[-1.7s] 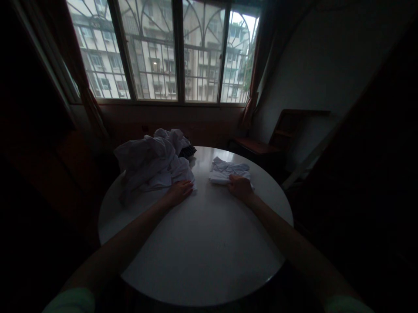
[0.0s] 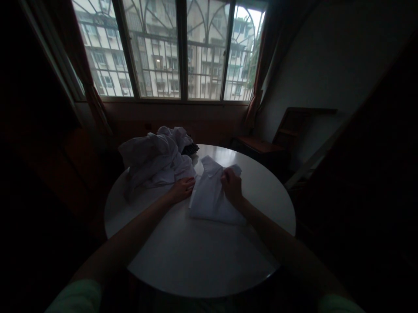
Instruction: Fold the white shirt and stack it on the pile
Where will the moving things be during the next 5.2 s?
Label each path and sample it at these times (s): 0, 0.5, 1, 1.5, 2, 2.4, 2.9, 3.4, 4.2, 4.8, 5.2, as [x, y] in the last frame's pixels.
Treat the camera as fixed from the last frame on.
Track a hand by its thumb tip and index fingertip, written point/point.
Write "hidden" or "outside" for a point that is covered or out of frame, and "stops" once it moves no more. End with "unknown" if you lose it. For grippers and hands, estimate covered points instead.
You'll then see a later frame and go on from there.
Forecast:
folded white collared shirt: [216, 193] [213, 199] [212, 201] stops
left hand: [193, 189]/[198, 183] [207, 188]/[212, 178] [206, 191]/[204, 184] [202, 193]/[208, 190] [202, 194]/[206, 193] [205, 193]/[206, 194] [203, 192]/[206, 195] [204, 192]/[205, 194] [204, 192]/[205, 190] [204, 190]/[204, 187] [204, 191]/[205, 190]
right hand: [222, 175]/[221, 177] [210, 182]/[210, 187] [208, 186]/[210, 191] [206, 188]/[209, 192] stops

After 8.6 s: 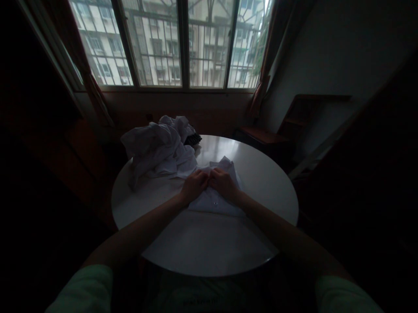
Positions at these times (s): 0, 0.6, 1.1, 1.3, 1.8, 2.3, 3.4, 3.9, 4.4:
right hand: [211, 180]/[211, 180] [211, 180]/[211, 180] [211, 180]/[211, 181] [211, 180]/[211, 181] [211, 179]/[211, 181] [211, 180]/[211, 181] [211, 179]/[212, 178] [210, 175]/[215, 172] unknown

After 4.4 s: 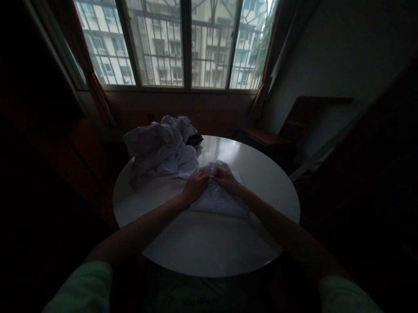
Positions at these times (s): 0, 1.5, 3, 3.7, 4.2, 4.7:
folded white collared shirt: [217, 191] [219, 181] [212, 168] stops
left hand: [208, 179]/[210, 182] [214, 190]/[220, 188] [214, 178]/[214, 178] [211, 176]/[215, 172] [209, 175]/[210, 175] [208, 180]/[213, 177]

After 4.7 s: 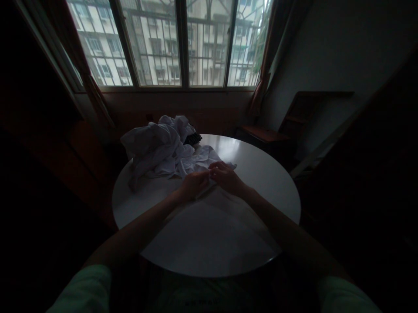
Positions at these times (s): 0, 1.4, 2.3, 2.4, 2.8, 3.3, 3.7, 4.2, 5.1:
folded white collared shirt: [208, 166] [207, 167] [207, 167] [208, 167] [207, 167] [209, 164] [219, 172] [210, 157] [215, 159]
left hand: [207, 180]/[212, 176] [207, 182]/[210, 182] [209, 182]/[209, 182] [209, 183]/[209, 182] [211, 183]/[208, 186] [203, 169]/[202, 170] [184, 129]/[183, 131] [184, 117]/[182, 118] [189, 122]/[189, 123]
right hand: [211, 175]/[210, 177] [212, 179]/[212, 181] [214, 180]/[214, 181] [214, 180]/[214, 181] [214, 178]/[216, 179] [231, 159]/[231, 161] [251, 135]/[251, 137] [250, 121]/[252, 123] [245, 118]/[243, 118]

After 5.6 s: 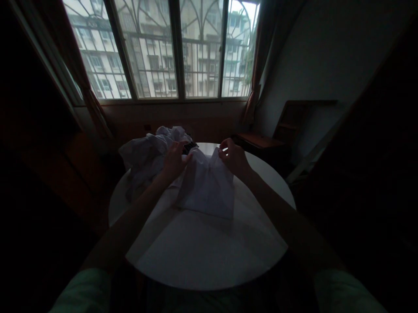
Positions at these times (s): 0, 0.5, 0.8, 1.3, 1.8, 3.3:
left hand: [193, 155]/[191, 145] [202, 185]/[204, 183] [202, 186]/[205, 183] [204, 184]/[206, 177] [203, 182]/[205, 183] [202, 180]/[203, 182]
right hand: [219, 149]/[219, 148] [203, 184]/[209, 185] [204, 183]/[210, 185] [207, 183]/[207, 187] [206, 187]/[207, 191] [205, 181]/[206, 182]

